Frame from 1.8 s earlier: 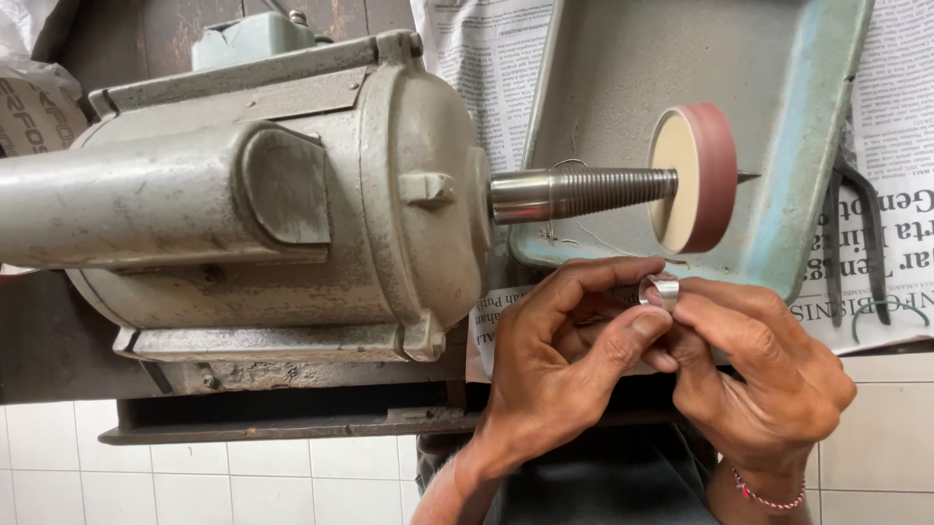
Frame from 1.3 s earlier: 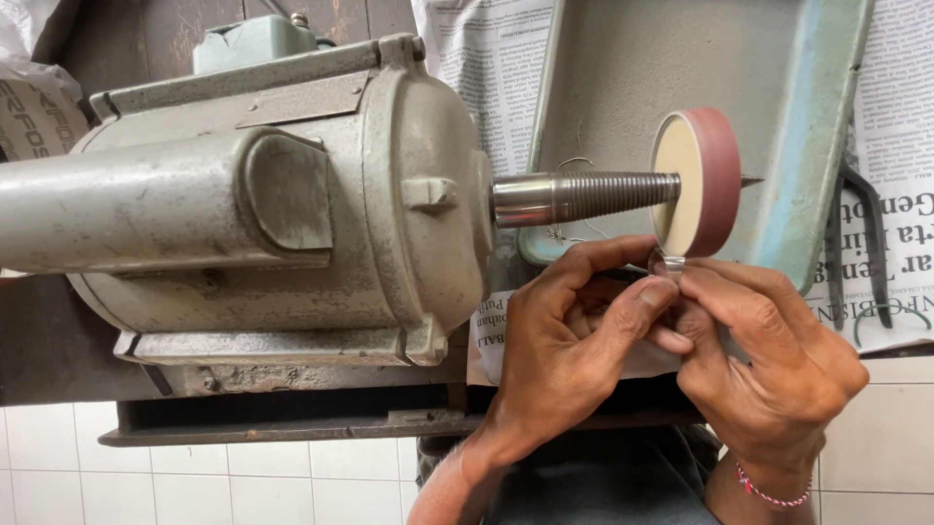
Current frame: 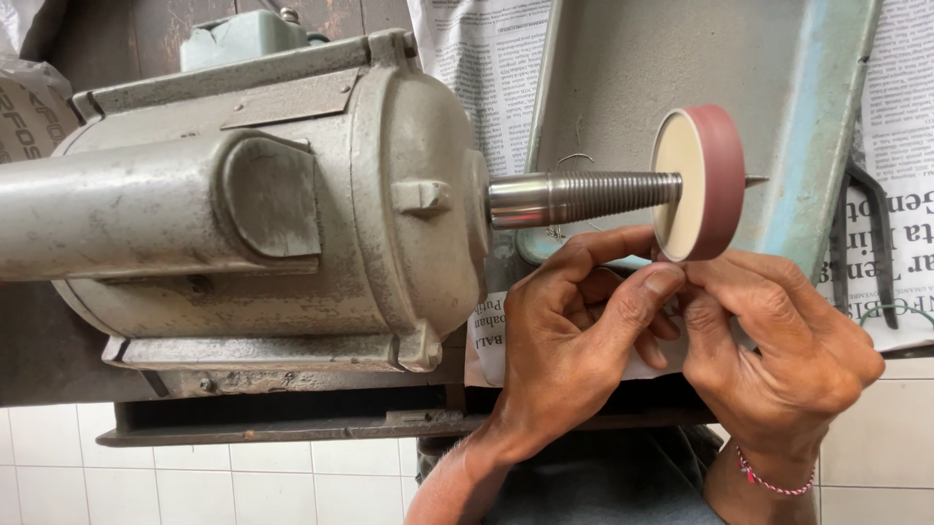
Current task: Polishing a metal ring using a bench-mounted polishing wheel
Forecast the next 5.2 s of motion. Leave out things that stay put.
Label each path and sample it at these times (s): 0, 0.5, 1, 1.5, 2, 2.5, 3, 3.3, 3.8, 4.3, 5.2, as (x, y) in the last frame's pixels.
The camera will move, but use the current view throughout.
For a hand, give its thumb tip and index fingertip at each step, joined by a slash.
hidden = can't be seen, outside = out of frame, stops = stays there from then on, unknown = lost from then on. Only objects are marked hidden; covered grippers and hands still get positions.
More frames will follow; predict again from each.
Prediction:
silver metal ring: (664, 258) (657, 253) (661, 254) (653, 249) (651, 247) (658, 258) (655, 253) (651, 244) (659, 260) (657, 258) (645, 252)
left hand: (666, 270)/(663, 239) (660, 275)/(656, 238) (663, 276)/(657, 241) (657, 268)/(655, 234) (652, 267)/(650, 233) (657, 282)/(651, 243) (656, 270)/(654, 236) (651, 261)/(653, 231) (659, 281)/(656, 246) (652, 278)/(652, 243) (639, 277)/(631, 230)
right hand: (715, 257)/(693, 273) (702, 260)/(683, 268) (704, 256)/(689, 272) (699, 253)/(682, 265) (700, 253)/(682, 271) (711, 258)/(685, 270) (697, 255)/(684, 269) (704, 249)/(689, 273) (709, 260)/(686, 272) (713, 265)/(685, 268) (690, 257)/(672, 270)

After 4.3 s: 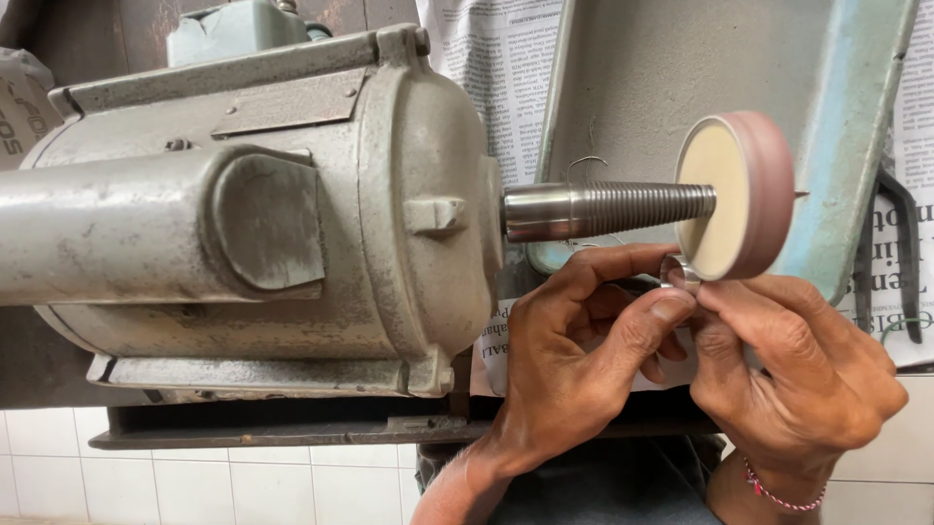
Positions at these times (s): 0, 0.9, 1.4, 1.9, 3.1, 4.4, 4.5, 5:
silver metal ring: (679, 273) (665, 265) (683, 314) (671, 330) (678, 276) (675, 258) stops
blue-green plastic tray: (714, 134) (714, 134) (650, 154) (657, 141) stops
left hand: (675, 296)/(675, 257) (661, 294)/(652, 243) (637, 365)/(626, 316) (664, 359)/(660, 306) (682, 305)/(676, 264) (687, 298)/(681, 245) stops
right hand: (737, 280)/(707, 282) (712, 271)/(691, 284) (707, 350)/(702, 320) (689, 343)/(687, 344) (723, 281)/(706, 294) (718, 257)/(711, 281) (707, 259)/(705, 282) (709, 253)/(712, 259)

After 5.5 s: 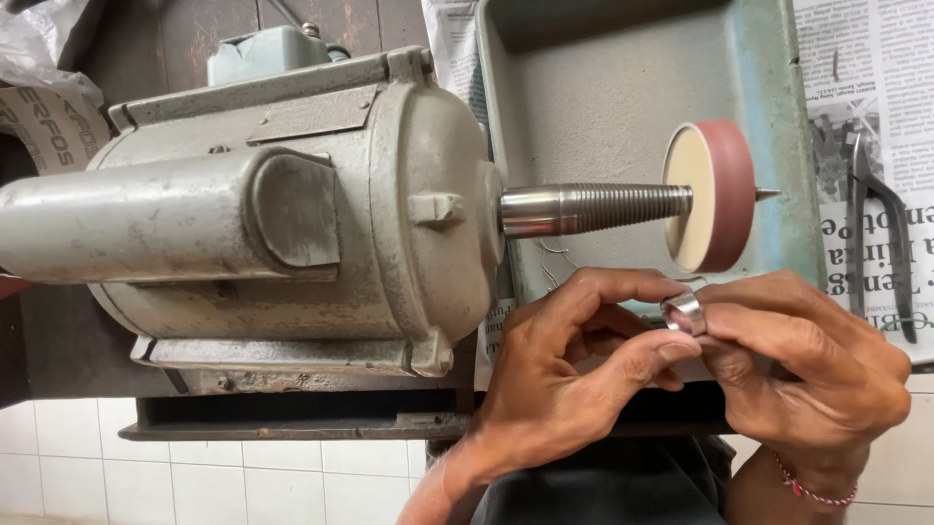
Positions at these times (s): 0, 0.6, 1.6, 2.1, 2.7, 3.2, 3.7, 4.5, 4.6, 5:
silver metal ring: (683, 314) (680, 310) (665, 271) (662, 265) (660, 272) (654, 284) (661, 272) (663, 263) (663, 263) (659, 271)
left hand: (684, 348)/(670, 294) (664, 327)/(657, 301) (650, 290)/(641, 262) (649, 285)/(642, 262) (647, 293)/(631, 252) (643, 300)/(638, 264) (651, 290)/(639, 263) (655, 280)/(643, 254) (655, 280)/(644, 254) (648, 288)/(638, 262)
right hand: (713, 335)/(705, 313) (691, 332)/(698, 306) (692, 275)/(700, 283) (696, 272)/(694, 277) (688, 278)/(696, 283) (686, 283)/(688, 285) (692, 278)/(697, 280) (701, 271)/(698, 271) stops

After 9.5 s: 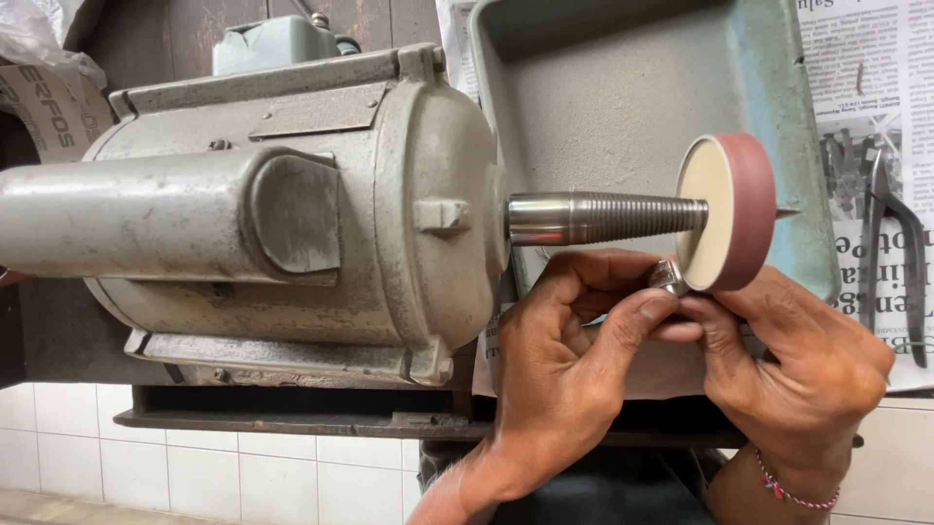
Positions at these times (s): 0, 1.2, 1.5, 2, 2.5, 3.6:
silver metal ring: (667, 277) (665, 278) (669, 276) (663, 265) (675, 358) (686, 377)
left hand: (660, 295)/(656, 274) (654, 301)/(648, 272) (666, 293)/(659, 268) (656, 279)/(651, 261) (654, 372)/(665, 330) (672, 400)/(665, 360)
right hand: (705, 284)/(704, 283) (700, 286)/(700, 285) (710, 279)/(708, 294) (712, 275)/(709, 263) (709, 380)/(717, 341) (709, 372)/(714, 362)

